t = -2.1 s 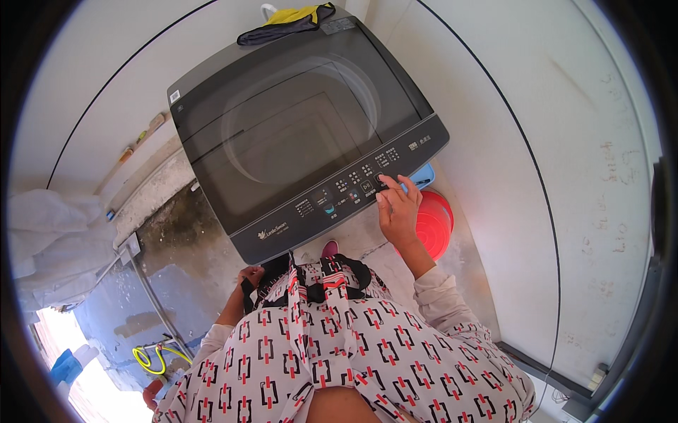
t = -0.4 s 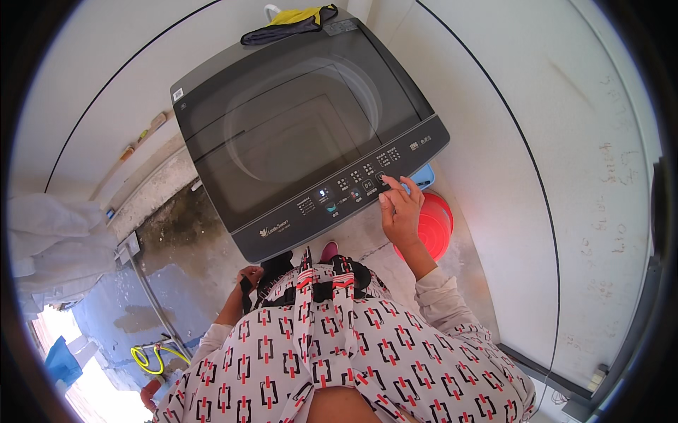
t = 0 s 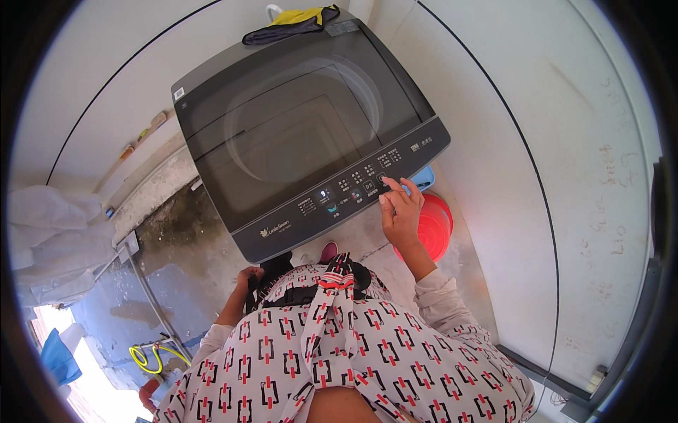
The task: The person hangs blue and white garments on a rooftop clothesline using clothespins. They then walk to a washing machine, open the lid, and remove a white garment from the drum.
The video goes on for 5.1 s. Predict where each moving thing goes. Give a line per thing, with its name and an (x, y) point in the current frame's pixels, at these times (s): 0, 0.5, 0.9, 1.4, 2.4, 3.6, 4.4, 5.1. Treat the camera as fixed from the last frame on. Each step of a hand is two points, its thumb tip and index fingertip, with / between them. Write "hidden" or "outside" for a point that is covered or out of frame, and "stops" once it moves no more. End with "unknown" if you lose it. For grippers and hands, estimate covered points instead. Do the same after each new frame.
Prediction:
grey glass washing machine lid: (302, 125) (302, 125) (302, 125) (302, 125) (302, 125) (302, 125) (298, 124) (240, 39)
left hand: (262, 271)/(261, 273) (261, 271)/(260, 272) (261, 270)/(262, 272) (261, 270)/(261, 272) (262, 269)/(261, 270) (260, 266)/(258, 271) (227, 206)/(229, 213) (123, 144)/(144, 119)

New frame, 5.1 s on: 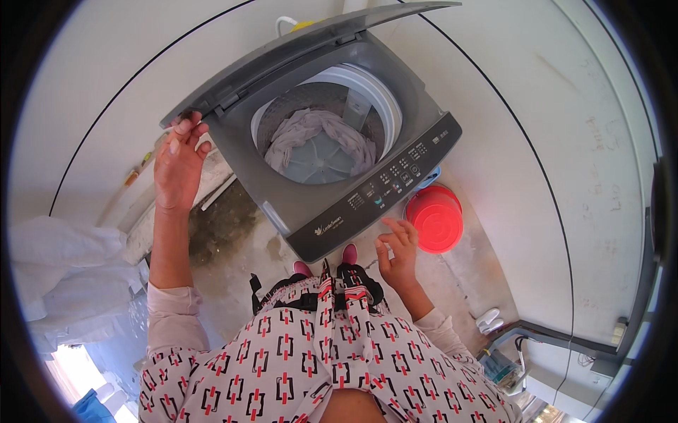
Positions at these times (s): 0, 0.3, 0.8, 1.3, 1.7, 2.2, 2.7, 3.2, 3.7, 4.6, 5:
grey glass washing machine lid: (302, 44) (243, 29) (263, 25) (244, 35) stops
left hand: (171, 146)/(191, 122) (146, 58)/(162, 46) (182, 44)/(172, 41) (191, 140)/(181, 139) (205, 155)/(197, 149) (220, 206)/(222, 196) (213, 199)/(211, 190) (269, 232)/(264, 230) (344, 232)/(347, 236) (451, 250)/(455, 236) (327, 130)/(323, 125)
right hand: (379, 243)/(382, 241) (379, 244)/(381, 242) (347, 235)/(349, 233) (197, 280)/(199, 268) (195, 267)/(200, 274) (186, 211)/(193, 223) (199, 250)/(208, 248) (223, 176)/(220, 168) (287, 161)/(285, 155) (443, 217)/(442, 207) (452, 243)/(449, 241)

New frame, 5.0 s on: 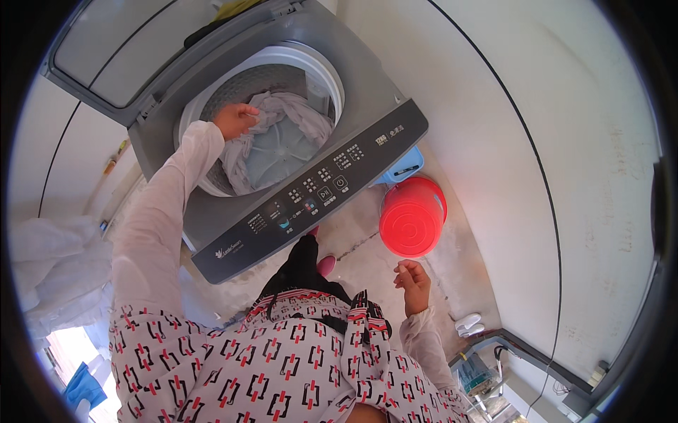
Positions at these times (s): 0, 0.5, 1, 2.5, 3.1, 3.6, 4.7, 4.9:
white garment: hidden (318, 183) (307, 176) (130, 282) (145, 333) (141, 349) (104, 389) (142, 380)
left hand: (259, 123)/(258, 116) (308, 194)/(300, 178) (294, 172)/(291, 171) (62, 337)/(50, 308) (179, 347)/(143, 316) (107, 415)/(102, 406) unknown
right hand: (401, 267)/(399, 264) (391, 253)/(391, 252) (387, 254)/(386, 252) (204, 250)/(190, 236) (178, 340)/(170, 333) (187, 228)/(172, 226) (101, 74)/(110, 43) (265, 338)/(257, 330)

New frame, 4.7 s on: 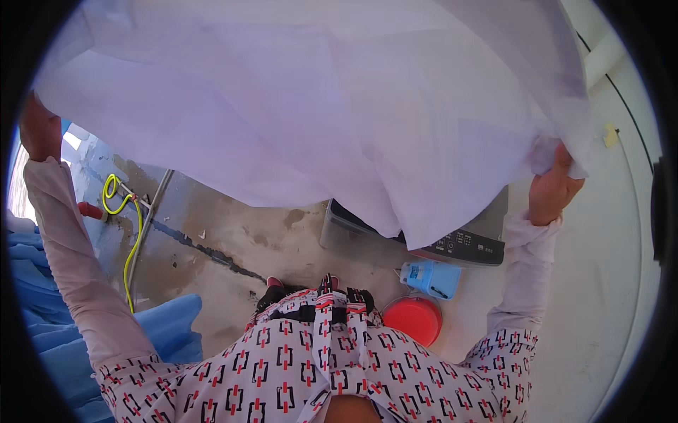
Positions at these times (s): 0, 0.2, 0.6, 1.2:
white garment: (318, 111) (224, 169) (60, 245) (53, 213)
left hand: (62, 85)/(59, 73) (41, 135)/(45, 123) unknown
right hand: (547, 146)/(541, 133) (342, 270)/(335, 262) (180, 234)/(164, 215) (93, 181)/(93, 186)

